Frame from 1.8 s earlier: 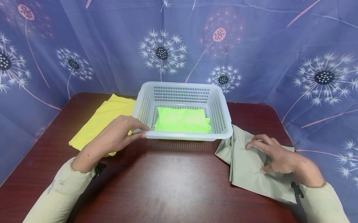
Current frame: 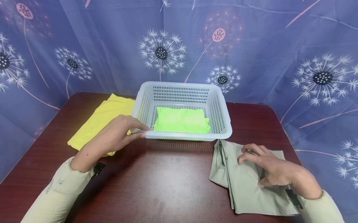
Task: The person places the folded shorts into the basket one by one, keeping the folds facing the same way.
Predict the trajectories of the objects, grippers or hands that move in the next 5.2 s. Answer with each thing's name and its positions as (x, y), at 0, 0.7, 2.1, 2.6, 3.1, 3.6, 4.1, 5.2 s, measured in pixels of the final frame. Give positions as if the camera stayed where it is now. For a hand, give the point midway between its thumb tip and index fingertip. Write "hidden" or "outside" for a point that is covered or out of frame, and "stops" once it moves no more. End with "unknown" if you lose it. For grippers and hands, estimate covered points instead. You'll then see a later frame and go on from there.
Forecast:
folded gray-green shorts: (251, 177) (247, 179) (231, 181) (226, 181) (222, 182) (218, 181) (214, 181) (207, 180)
right hand: (252, 176) (245, 177) (231, 179) (226, 179) (223, 179) (219, 178) (216, 179) (208, 179)

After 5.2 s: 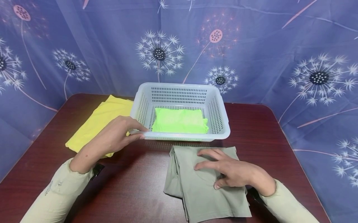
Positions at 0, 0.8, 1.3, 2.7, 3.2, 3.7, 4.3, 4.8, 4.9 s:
folded gray-green shorts: (206, 181) (200, 181) (195, 180) (187, 178) stops
left hand: (146, 134) (146, 134) (147, 135) (146, 135) (146, 134) (148, 135) (150, 139) (152, 151) (153, 152)
right hand: (207, 179) (201, 179) (197, 179) (189, 176) (189, 175) (191, 170) (201, 166) (208, 163) (209, 163)

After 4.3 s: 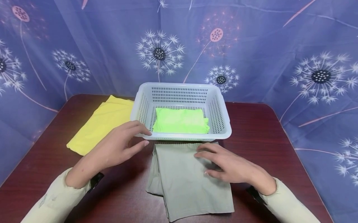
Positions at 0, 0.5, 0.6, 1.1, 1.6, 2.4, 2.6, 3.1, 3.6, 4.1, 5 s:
left hand: (151, 140) (153, 151) (154, 153) (156, 159) (159, 160) (160, 167) (159, 165) (159, 163) (158, 159) stops
right hand: (202, 166) (209, 163) (210, 163) (215, 160) (222, 159) (219, 160) (219, 162) (218, 161) (216, 158) (216, 155) (214, 159)

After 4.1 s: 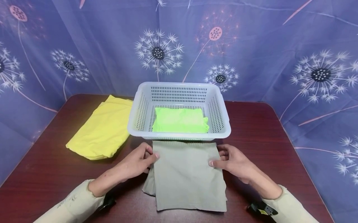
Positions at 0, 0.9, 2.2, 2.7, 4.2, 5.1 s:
folded gray-green shorts: (186, 174) (186, 177) (186, 184) (186, 184) (188, 160) (189, 145)
left hand: (158, 156) (159, 158) (155, 157) (156, 160) (155, 136) (157, 123)
right hand: (215, 154) (213, 158) (216, 162) (216, 165) (220, 141) (220, 127)

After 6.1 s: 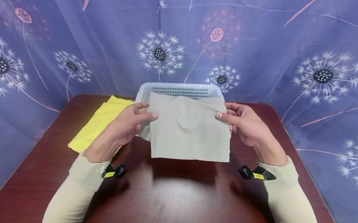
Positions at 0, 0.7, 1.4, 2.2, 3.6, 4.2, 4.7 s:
folded gray-green shorts: (187, 127) (186, 116) (186, 110) (184, 108) (183, 113) stops
left hand: (155, 109) (158, 103) (161, 100) (159, 101) (160, 108) (159, 109) (160, 112)
right hand: (219, 110) (219, 100) (217, 97) (213, 99) (211, 103) stops

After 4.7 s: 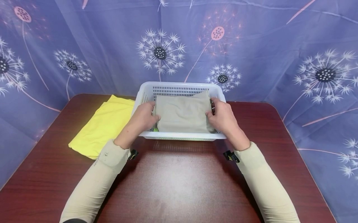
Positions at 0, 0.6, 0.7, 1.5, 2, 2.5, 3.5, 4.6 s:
left hand: (161, 112) (159, 114) (159, 114) (158, 116) (158, 116) (159, 115) (158, 111) (141, 110)
right hand: (212, 104) (210, 109) (211, 111) (213, 115) (213, 115) (212, 114) (211, 115) (212, 123)

